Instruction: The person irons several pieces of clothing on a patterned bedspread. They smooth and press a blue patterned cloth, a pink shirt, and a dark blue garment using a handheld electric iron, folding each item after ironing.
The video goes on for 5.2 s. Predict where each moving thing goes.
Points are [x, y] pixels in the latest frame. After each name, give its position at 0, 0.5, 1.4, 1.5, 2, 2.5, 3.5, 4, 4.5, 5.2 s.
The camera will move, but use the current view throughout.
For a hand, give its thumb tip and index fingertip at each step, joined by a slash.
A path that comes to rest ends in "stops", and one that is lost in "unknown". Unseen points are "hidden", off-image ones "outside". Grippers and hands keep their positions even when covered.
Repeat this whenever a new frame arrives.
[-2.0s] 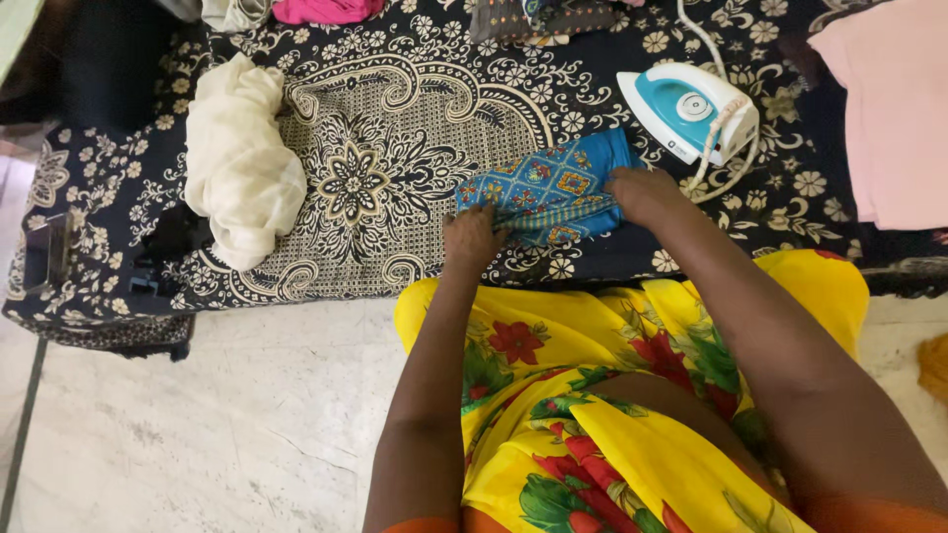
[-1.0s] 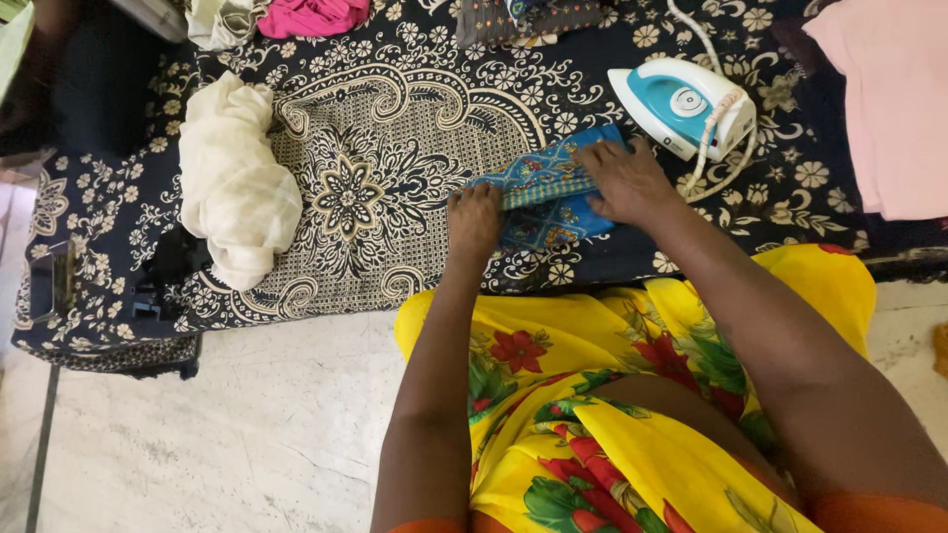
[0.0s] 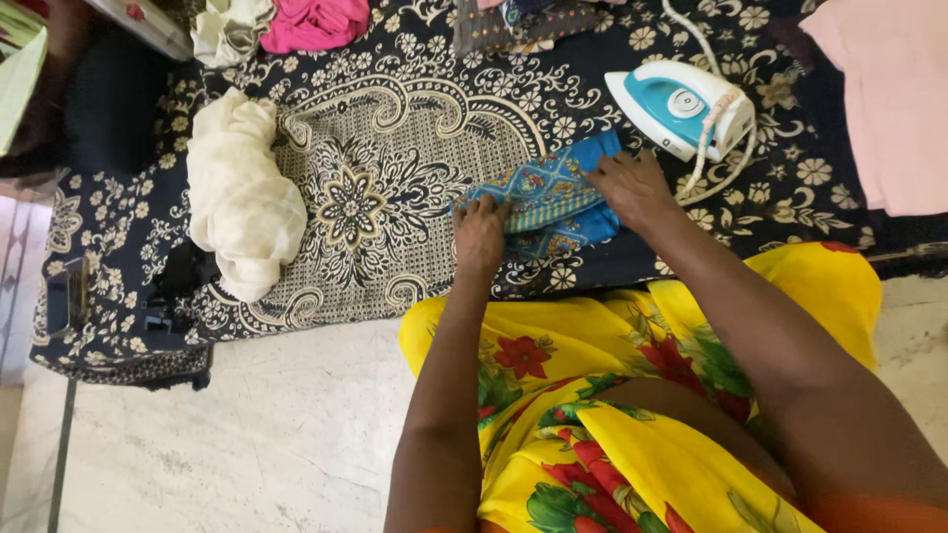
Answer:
blue patterned cloth: [548, 197] [552, 194] [532, 232] [529, 252] [699, 307] [792, 216] outside outside outside outside
left hand: [496, 215]/[508, 199] [512, 258]/[503, 217] [474, 212]/[476, 187] [482, 229]/[484, 206] [537, 218]/[515, 187] [548, 248]/[538, 231] [546, 249]/[539, 229] [543, 246]/[539, 228] [545, 252]/[539, 229] [553, 247]/[544, 226]
right hand: [606, 183]/[587, 176] [621, 233]/[598, 188] [584, 269]/[588, 212] [565, 311]/[570, 227] [744, 303]/[737, 243] unknown

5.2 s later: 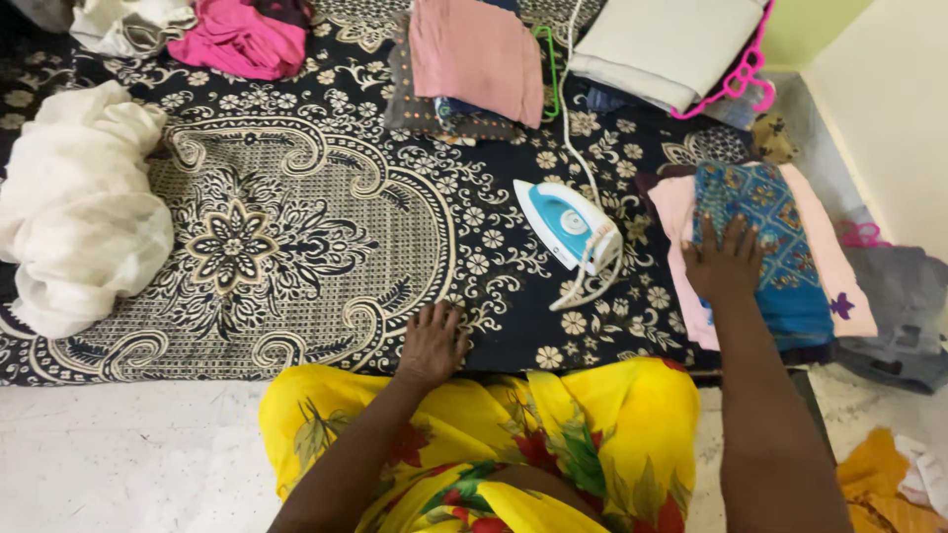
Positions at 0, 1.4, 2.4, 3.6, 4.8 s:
dusty pink shirt: [474, 59] [459, 54] [399, 237] [397, 257] [401, 233]
left hand: [465, 335]/[456, 312] [452, 272]/[455, 269] [358, 222]/[353, 205] [360, 243]/[340, 236] [308, 237]/[293, 225]
right hand: [685, 243]/[708, 214] [529, 29]/[520, 15] [484, 176]/[479, 172] [460, 276]/[472, 249] [519, 171]/[512, 139]

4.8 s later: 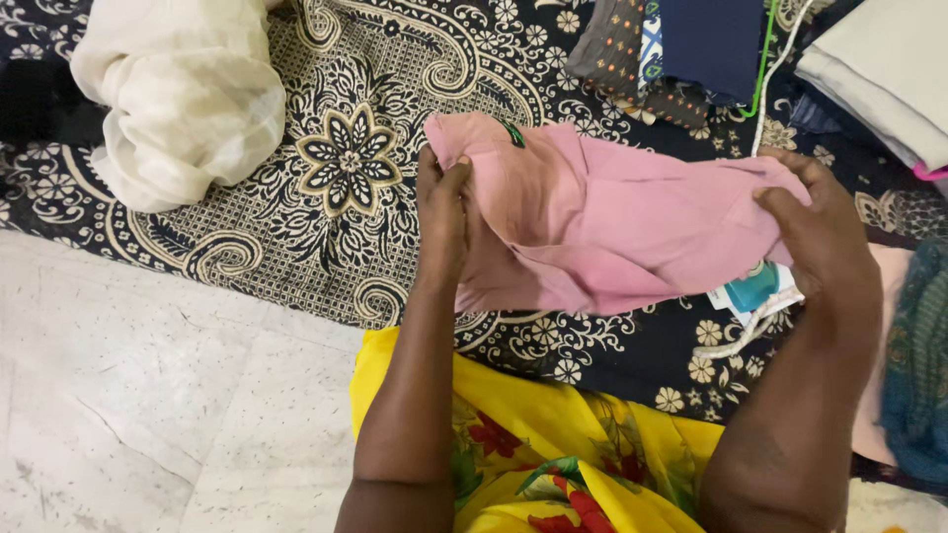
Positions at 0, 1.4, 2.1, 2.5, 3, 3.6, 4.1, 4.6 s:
dusty pink shirt: [607, 219] [583, 235] [538, 237] [527, 238] [532, 240] [518, 236] [520, 236] [527, 242]
left hand: [466, 164]/[445, 139] [469, 144]/[478, 143] [510, 231]/[495, 215] [527, 238]/[511, 218] [579, 263]/[577, 246] [552, 301]/[572, 260] [570, 285]/[569, 225] [540, 260]/[526, 213]
right hand: [753, 194]/[759, 149] [716, 192]/[710, 166] [550, 284]/[561, 239] [594, 309]/[615, 270] [617, 300]/[631, 296] [656, 328]/[668, 294] [592, 271]/[608, 258] [637, 294]/[652, 273]

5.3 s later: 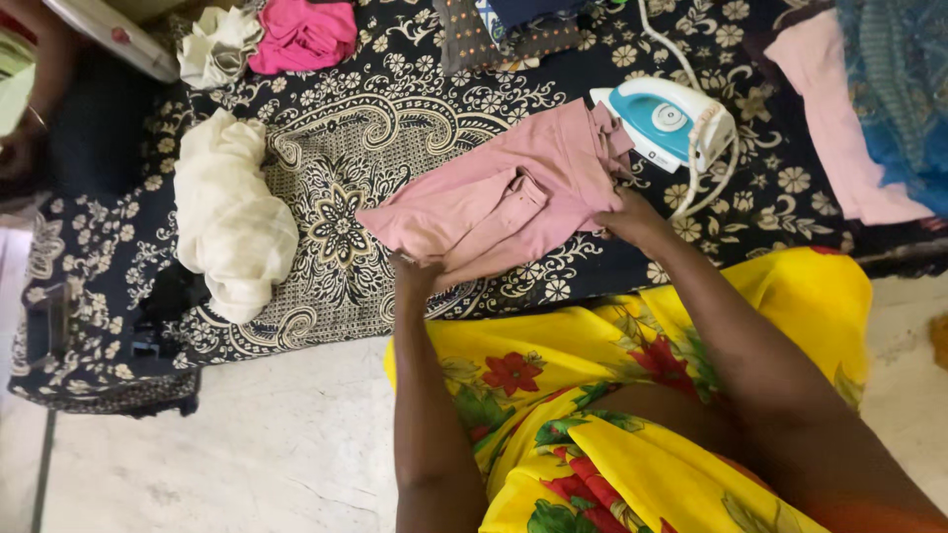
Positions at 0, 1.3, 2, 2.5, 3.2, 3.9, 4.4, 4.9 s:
dusty pink shirt: [501, 200] [454, 204] stops
white and teal electric iron: [664, 123] [651, 100] [600, 126] [599, 102] [573, 112] [512, 151] [516, 155] [591, 131]
left hand: [442, 266]/[396, 250] [551, 226]/[519, 189] [590, 243]/[588, 200] [598, 252]/[603, 218] [543, 201]/[495, 168] [487, 191]/[444, 171] [487, 220]/[427, 182] [487, 224]/[424, 181]
right hand: [593, 222]/[593, 204] [624, 127]/[655, 99] [614, 131]/[621, 95] [607, 97]/[603, 59] [582, 110]/[573, 76] [518, 143]/[505, 113] [520, 156]/[514, 119] [595, 127]/[589, 92]

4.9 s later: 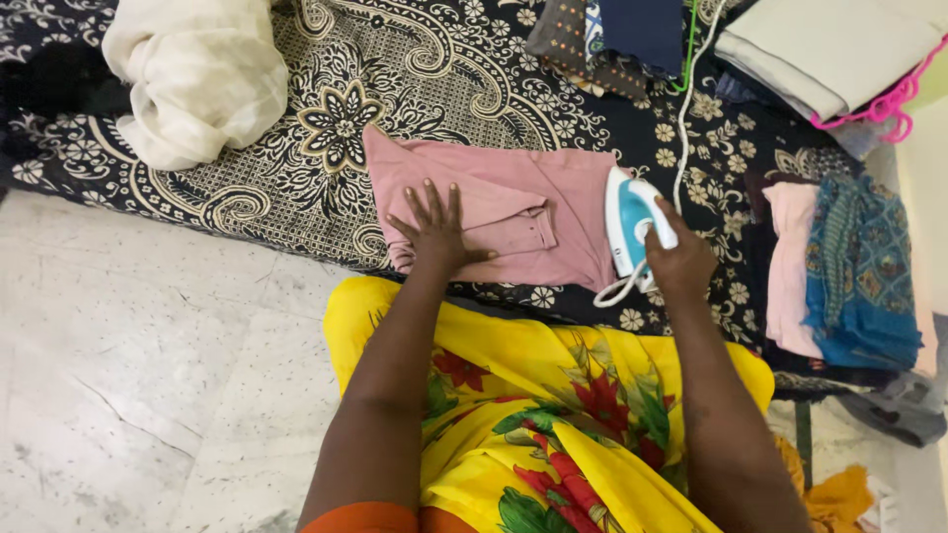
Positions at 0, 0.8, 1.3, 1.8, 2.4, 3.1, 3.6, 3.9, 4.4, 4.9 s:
dusty pink shirt: [496, 212] [499, 215] [512, 218] [583, 228] [642, 219] [607, 231] stops
white and teal electric iron: [637, 227] [681, 254] [739, 242] [750, 247] [746, 244] [667, 208] [676, 257] [673, 245] [631, 237] [666, 217]
left hand: [494, 257]/[451, 184] [434, 218]/[410, 195] [409, 183]/[371, 173] [548, 171]/[512, 125] [616, 280]/[633, 238] [619, 367]/[625, 324] [616, 370]/[636, 331] [610, 353]/[622, 337] [578, 262]/[555, 207] [575, 262]/[548, 208]
right hand: [649, 227]/[660, 197] [689, 255]/[710, 227] [744, 245]/[774, 217] [747, 251]/[780, 222] [733, 253]/[775, 221] [680, 217]/[699, 185] [692, 260]/[712, 226] [686, 247]/[709, 216] [647, 244]/[661, 205] [684, 214]/[697, 178]

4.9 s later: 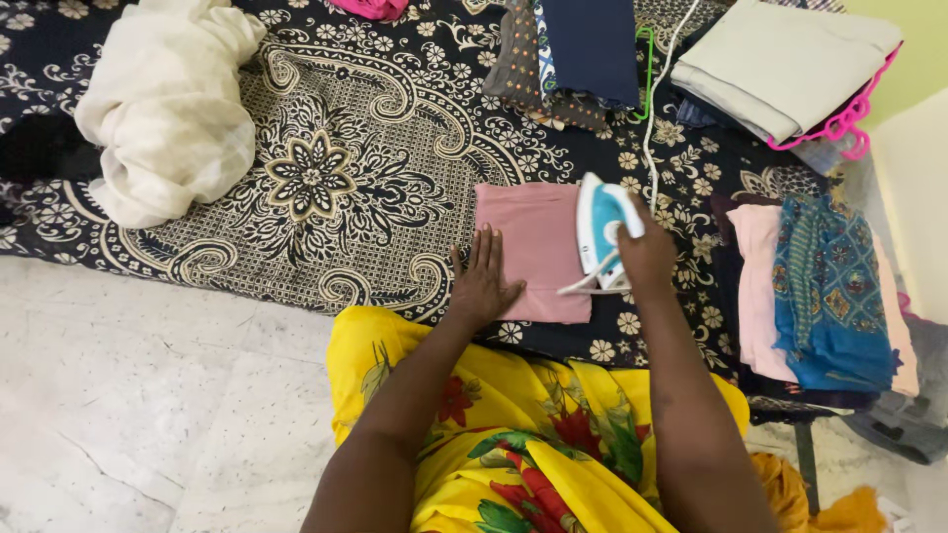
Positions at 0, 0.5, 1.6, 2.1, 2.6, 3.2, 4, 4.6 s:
dusty pink shirt: [533, 252] [535, 266] [631, 148] [531, 275] [470, 268] stops
white and teal electric iron: [606, 232] [666, 285] [697, 276] [668, 271] [526, 272] [490, 265] [521, 286] [550, 298]
left hand: [523, 281]/[494, 231] [502, 242]/[457, 218] [593, 180]/[625, 174] [491, 310]/[494, 288] [498, 319]/[438, 244] [492, 301]/[427, 242] [489, 328]/[440, 248] [487, 328]/[455, 247]
right hand: [622, 228]/[630, 193] [681, 285]/[705, 256] [700, 272]/[727, 245] [671, 288]/[686, 267] [545, 280]/[554, 256] [512, 270]/[520, 242] [539, 292]/[550, 268] [566, 307]/[579, 283]

